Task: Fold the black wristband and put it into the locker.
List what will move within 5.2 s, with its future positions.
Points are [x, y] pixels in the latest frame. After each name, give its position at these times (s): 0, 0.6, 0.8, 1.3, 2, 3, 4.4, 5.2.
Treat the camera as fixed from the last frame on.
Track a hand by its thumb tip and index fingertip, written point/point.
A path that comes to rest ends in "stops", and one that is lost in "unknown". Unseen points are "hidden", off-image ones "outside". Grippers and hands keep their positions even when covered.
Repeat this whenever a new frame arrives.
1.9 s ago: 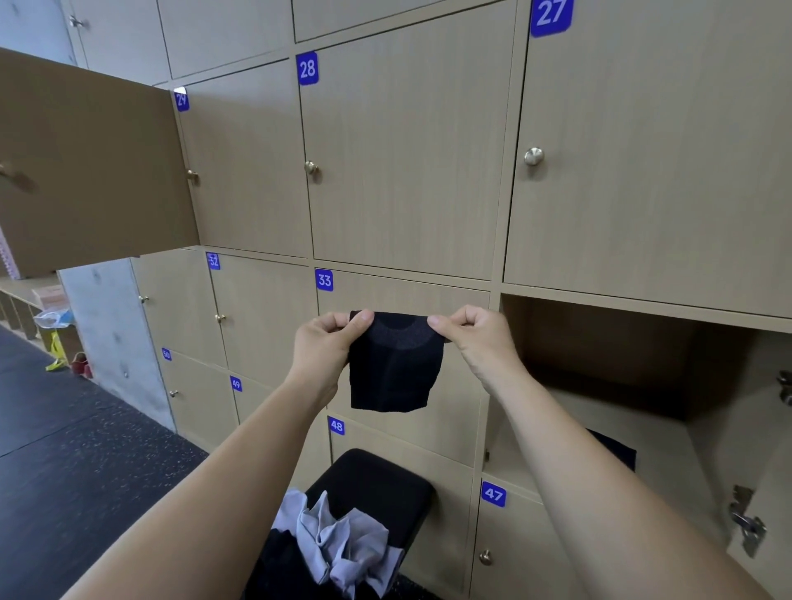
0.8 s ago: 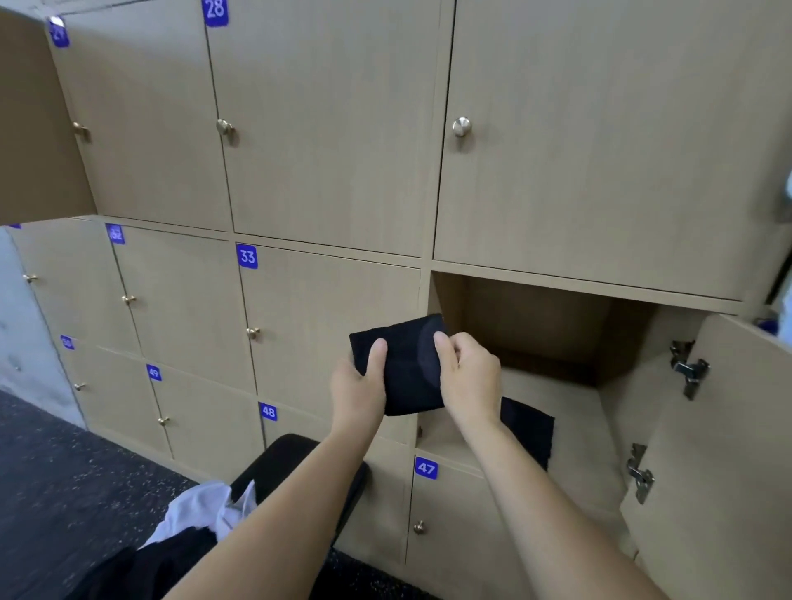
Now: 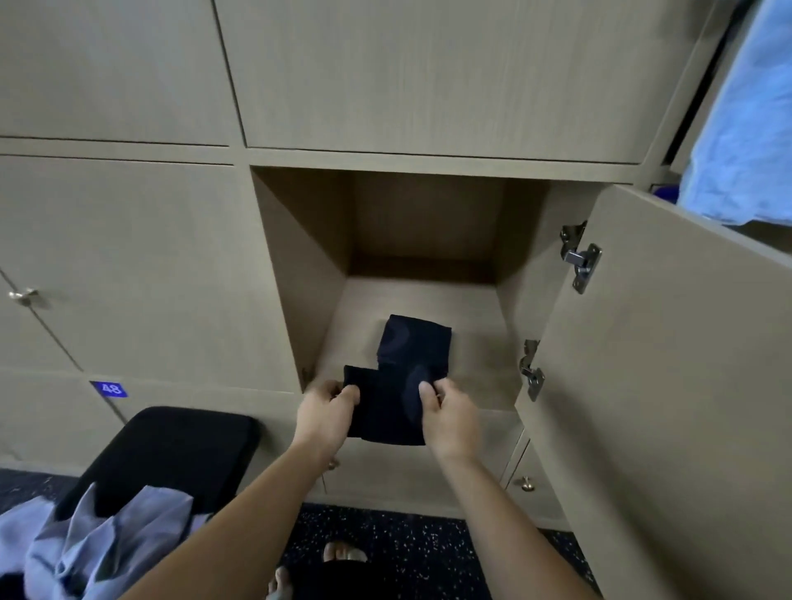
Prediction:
black wristband with grey ring: [387, 403] [416, 323] [415, 327] [415, 334] [417, 345] stops
left hand: [351, 391]/[359, 395] [391, 319]/[394, 320] [392, 324]/[395, 322] [391, 332]/[388, 324] [403, 335]/[394, 317] [239, 375]/[221, 326] outside outside
right hand: [427, 380]/[429, 403] [444, 320]/[444, 319] [440, 325]/[440, 323] [438, 334]/[442, 330] [420, 334]/[437, 322] [320, 350]/[344, 296] outside outside

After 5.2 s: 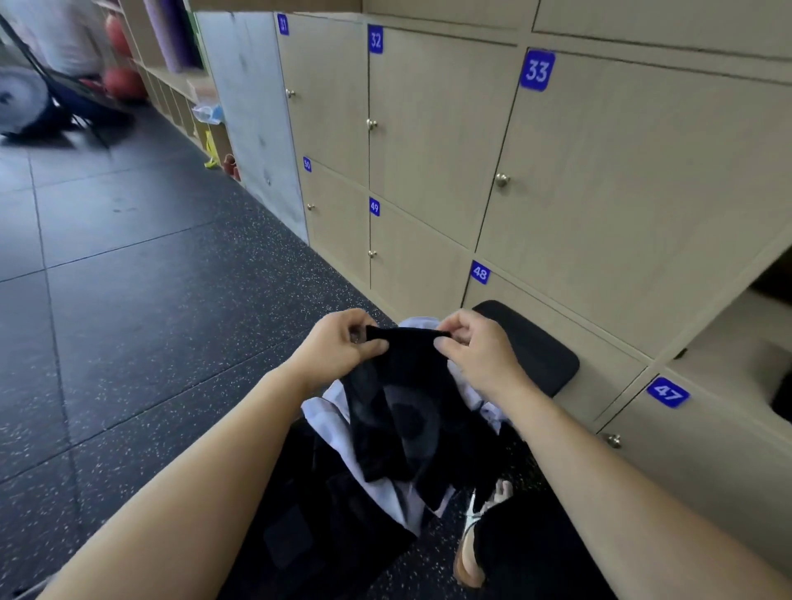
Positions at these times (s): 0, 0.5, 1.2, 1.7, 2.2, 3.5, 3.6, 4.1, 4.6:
black wristband with grey ring: [406, 408] [536, 294] [712, 217] [735, 220] [787, 186] outside outside outside outside
left hand: [390, 349]/[371, 344] [489, 198]/[481, 197] [639, 183]/[637, 191] [673, 147]/[669, 169] [698, 111]/[697, 130] [752, 170]/[730, 190] [756, 158]/[733, 195] outside outside
right hand: [435, 341]/[435, 338] [597, 186]/[608, 167] [737, 129]/[720, 134] outside/[787, 182] outside outside outside outside outside

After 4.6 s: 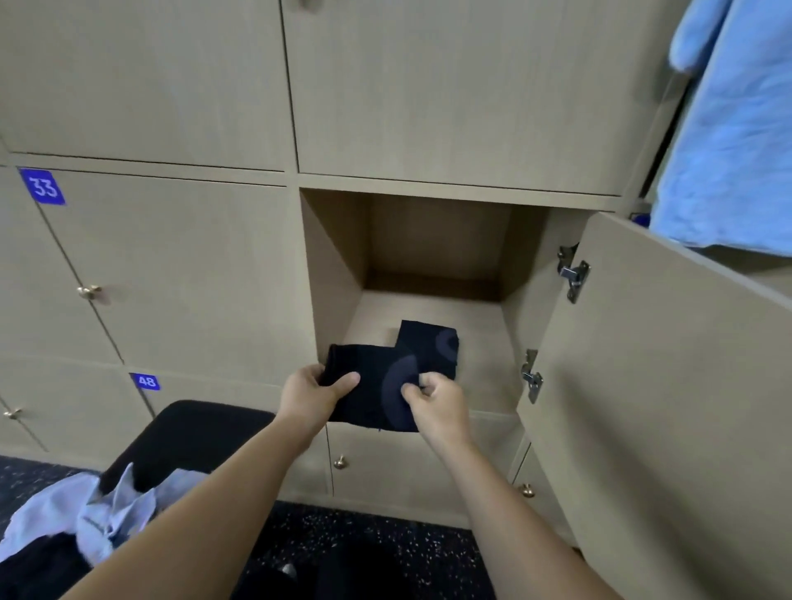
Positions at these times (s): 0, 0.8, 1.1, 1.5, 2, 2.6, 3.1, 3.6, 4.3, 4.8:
black wristband with grey ring: [374, 387] [430, 322] [425, 335] [425, 338] [427, 345] stops
left hand: [358, 373]/[351, 376] [409, 317]/[411, 321] [405, 331]/[408, 331] [406, 329]/[397, 322] [423, 338]/[419, 320] [403, 330]/[396, 305] [287, 360]/[267, 323] outside outside [5, 595]/outside
right hand: [406, 387]/[410, 399] [453, 325]/[456, 323] [447, 337]/[451, 335] [452, 333]/[457, 330] [428, 342]/[445, 328] [428, 326]/[435, 309] [329, 348]/[347, 317] [57, 576]/[88, 528] [30, 570]/[50, 553] [32, 560]/[52, 557]

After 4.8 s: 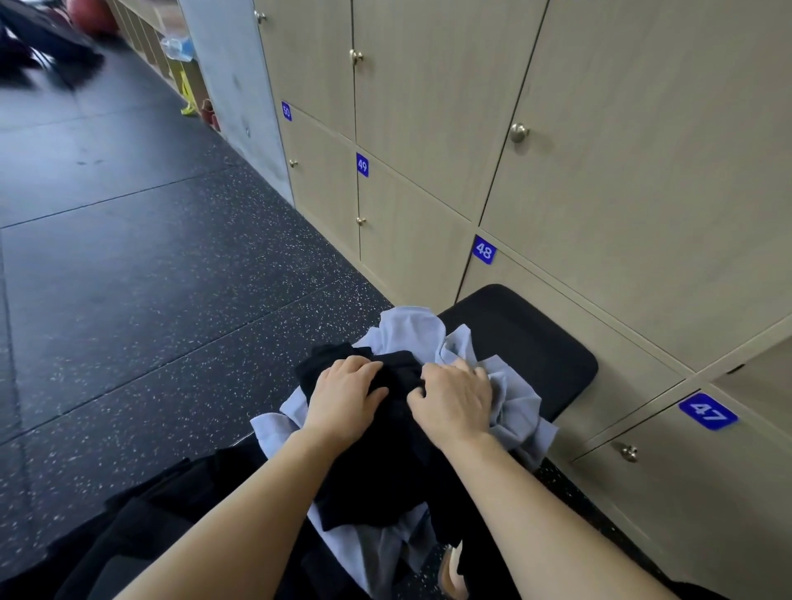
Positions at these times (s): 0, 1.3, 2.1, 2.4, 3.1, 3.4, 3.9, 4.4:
black wristband with grey ring: [396, 408] outside outside outside outside outside outside outside
left hand: [385, 383]/[380, 356] outside outside outside outside outside outside outside

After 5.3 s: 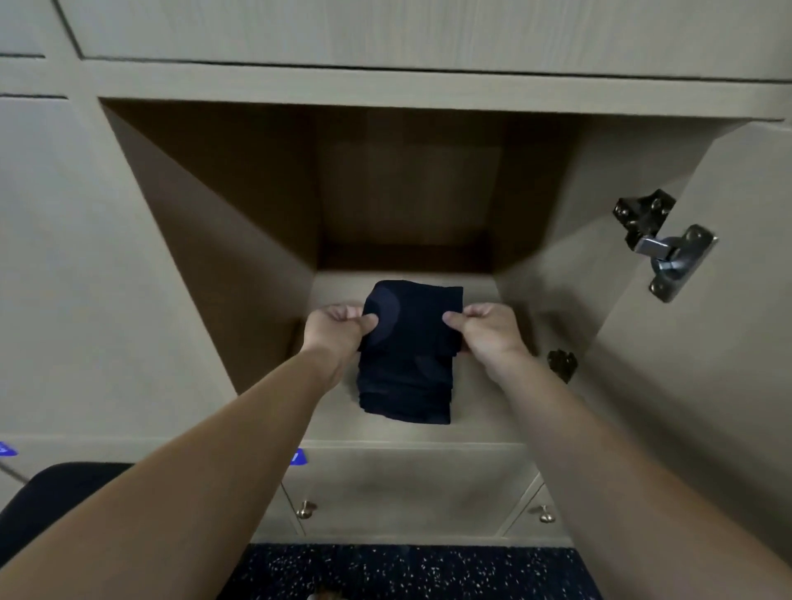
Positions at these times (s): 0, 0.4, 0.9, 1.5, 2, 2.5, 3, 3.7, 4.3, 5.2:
black wristband with grey ring: [411, 320] [409, 345] [406, 360] stops
left hand: [372, 319]/[375, 319] [372, 342]/[377, 338] [403, 328]/[403, 297] [395, 341]/[383, 315] [330, 383]/[311, 314] outside unknown
right hand: [441, 315]/[444, 319] [437, 337]/[438, 342] [417, 331]/[428, 306] [406, 347]/[419, 322] [391, 345]/[406, 290] outside/[2, 488] outside outside outside unknown

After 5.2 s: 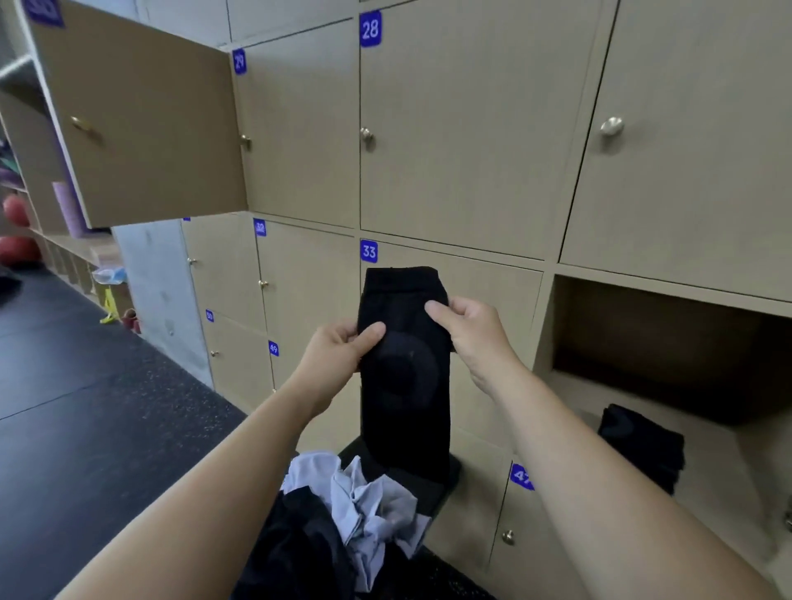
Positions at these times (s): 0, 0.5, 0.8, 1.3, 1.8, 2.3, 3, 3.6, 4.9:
black wristband with grey ring: [405, 371] [442, 365] [447, 351] [443, 337] [444, 340] [454, 331] [459, 346] [513, 349] [654, 415]
left hand: [380, 326]/[392, 334] [415, 331]/[419, 332] [413, 308]/[402, 335] [408, 274]/[405, 300] [408, 275]/[400, 307] [424, 296]/[418, 293] [445, 303]/[422, 300] [486, 305]/[492, 324] [624, 403]/[625, 399]
right hand: [426, 306]/[423, 318] [456, 327]/[450, 324] [464, 313]/[479, 333] [461, 285]/[480, 303] [459, 286]/[488, 307] [472, 284]/[478, 302] [476, 316]/[479, 297] [537, 342]/[528, 348] [684, 424]/[685, 422]

